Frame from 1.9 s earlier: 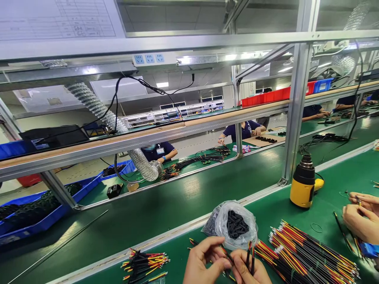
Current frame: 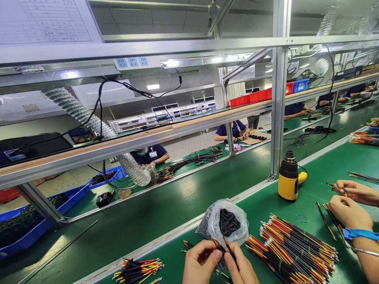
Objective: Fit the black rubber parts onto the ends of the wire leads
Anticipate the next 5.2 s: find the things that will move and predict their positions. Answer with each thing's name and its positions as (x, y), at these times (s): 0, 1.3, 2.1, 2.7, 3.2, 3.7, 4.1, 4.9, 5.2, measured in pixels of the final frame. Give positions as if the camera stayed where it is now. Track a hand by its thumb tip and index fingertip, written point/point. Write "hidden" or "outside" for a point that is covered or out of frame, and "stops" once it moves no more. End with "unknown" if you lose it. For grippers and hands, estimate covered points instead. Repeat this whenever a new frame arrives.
small bunch of black-sleeved wire leads: (231, 254) (244, 266) (240, 264) (242, 264) (243, 263) (241, 259) (241, 262) (247, 276) (243, 281)
left hand: (222, 249)/(220, 250) (203, 238)/(200, 237) (204, 236)/(203, 237) (203, 236)/(202, 238) (205, 241)/(205, 243) (206, 238)/(204, 244) (211, 245)/(212, 244) (206, 252)/(215, 249) (202, 249)/(212, 246)
right hand: (224, 251)/(222, 256) (229, 256)/(230, 265) (226, 257)/(221, 264) (226, 256)/(225, 273) (226, 253)/(225, 271) (225, 250)/(223, 264) (225, 253)/(223, 268) (233, 265)/(227, 262) (231, 263)/(225, 259)

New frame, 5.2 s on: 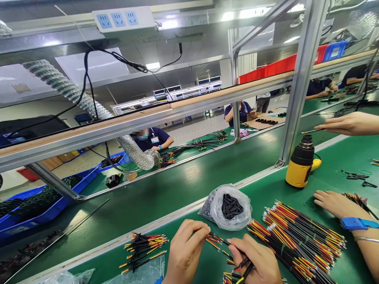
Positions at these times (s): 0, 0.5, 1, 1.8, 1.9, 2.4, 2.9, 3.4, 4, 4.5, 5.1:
small bunch of black-sleeved wire leads: (245, 264) (237, 256) (242, 239) (240, 244) (239, 245) (236, 243) (226, 252) (223, 252) (220, 253) (228, 259) (236, 265)
small black rubber part: (210, 235) (214, 240) (217, 232) hidden hidden hidden hidden hidden hidden hidden hidden
left hand: (204, 232)/(214, 231) (213, 241)/(219, 245) (215, 233)/(214, 226) (228, 250)/(233, 248) (227, 253)/(234, 251) (222, 245)/(223, 237) (208, 233)/(202, 232) (212, 237)/(205, 237) (209, 241)/(216, 236) (226, 255)/(226, 252) (231, 269)/(237, 274)
right hand: (233, 246)/(227, 242) (231, 246)/(225, 247) (227, 232)/(227, 243) (232, 245)/(227, 250) (233, 247)/(227, 251) (229, 242)/(226, 247) (225, 253)/(220, 257) (229, 252)/(219, 252) (227, 258)/(217, 258) (223, 262)/(214, 270) (231, 263)/(232, 272)

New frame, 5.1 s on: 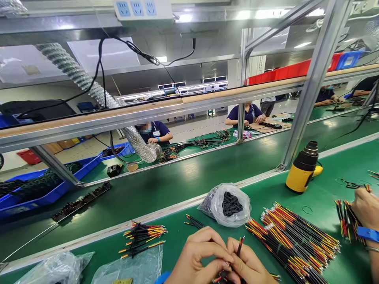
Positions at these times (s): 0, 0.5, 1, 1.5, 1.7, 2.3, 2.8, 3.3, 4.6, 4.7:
small bunch of black-sleeved wire leads: (236, 257) (236, 257) (232, 249) (234, 238) (230, 243) (222, 239) (232, 224) (247, 220) (237, 225) (238, 223)
left hand: (231, 260)/(237, 265) (233, 268)/(239, 269) (230, 260)/(234, 257) (232, 262)/(231, 223) (221, 267)/(221, 212) (224, 238)/(226, 235) (225, 230)/(221, 234) (231, 249)/(237, 253) (229, 222)/(227, 227) (225, 218)/(225, 224)
right hand: (231, 255)/(230, 264) (229, 257)/(224, 263) (228, 248)/(219, 255) (230, 232)/(224, 236) (228, 240)/(221, 239) (224, 243)/(220, 243) (231, 224)/(226, 224) (249, 211)/(236, 208) (231, 228)/(229, 219) (234, 225)/(227, 222)

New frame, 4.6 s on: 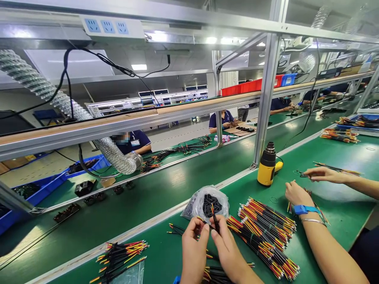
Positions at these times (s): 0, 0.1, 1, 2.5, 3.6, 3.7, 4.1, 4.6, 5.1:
small bunch of black-sleeved wire leads: (216, 224) (215, 222) (219, 224) hidden (220, 226) (220, 228) (221, 229) (219, 233) (219, 233)
small black rubber part: hidden hidden hidden (201, 201) (195, 218) (195, 218) (195, 219) stops
left hand: (208, 222)/(206, 228) (204, 220)/(204, 225) (189, 234)/(195, 234) (202, 198)/(205, 199) (194, 212)/(195, 214) (194, 212)/(195, 214) (195, 213)/(194, 216) (195, 213)/(193, 218) (196, 215)/(194, 219)
right hand: (210, 227)/(209, 220) (212, 224)/(207, 223) (215, 218)/(214, 223) unknown

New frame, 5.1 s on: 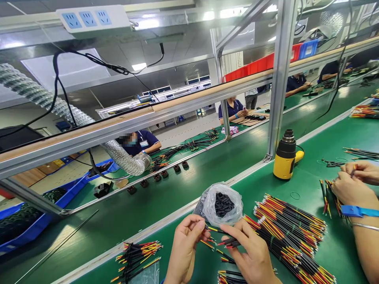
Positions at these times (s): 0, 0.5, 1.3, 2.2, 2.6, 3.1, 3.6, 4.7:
small bunch of black-sleeved wire leads: (233, 239) (238, 242) (234, 263) (233, 238) (230, 235) (226, 235) (228, 237) (221, 250)
small black rubber part: (206, 226) (208, 233) (208, 232) (216, 238) hidden hidden hidden hidden
left hand: (205, 219)/(204, 223) (207, 224)/(205, 231) (205, 224)/(204, 228) (226, 242)/(224, 240) (224, 248)/(228, 246) (224, 249)/(226, 252) (224, 250)/(225, 252) (231, 267)/(230, 243)
right hand: (229, 236)/(221, 227) (231, 238)/(225, 231) (229, 244)/(221, 236) (223, 235)/(223, 257) (224, 242)/(223, 247) (222, 246)/(224, 251) (222, 249)/(222, 251) (223, 260)/(209, 256)

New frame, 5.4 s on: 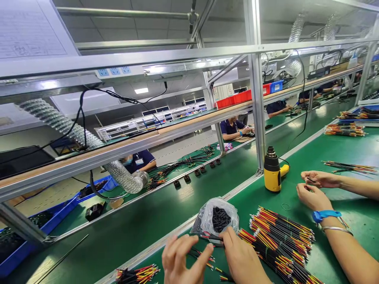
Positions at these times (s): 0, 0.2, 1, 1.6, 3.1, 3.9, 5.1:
small bunch of black-sleeved wire leads: (216, 241) (214, 243) (214, 240) (216, 244) (232, 225) (243, 220) (343, 195)
left hand: (197, 245)/(206, 244) (205, 249)/(212, 248) (192, 239)/(196, 230) (203, 234)/(204, 237) (235, 241)/(238, 249) (247, 241)/(246, 250) unknown
right hand: (232, 244)/(219, 238) (233, 244)/(219, 240) (224, 245)/(216, 244) (214, 252)/(212, 264) (233, 228)/(236, 235) (240, 219)/(239, 227) (325, 179)/(332, 177)

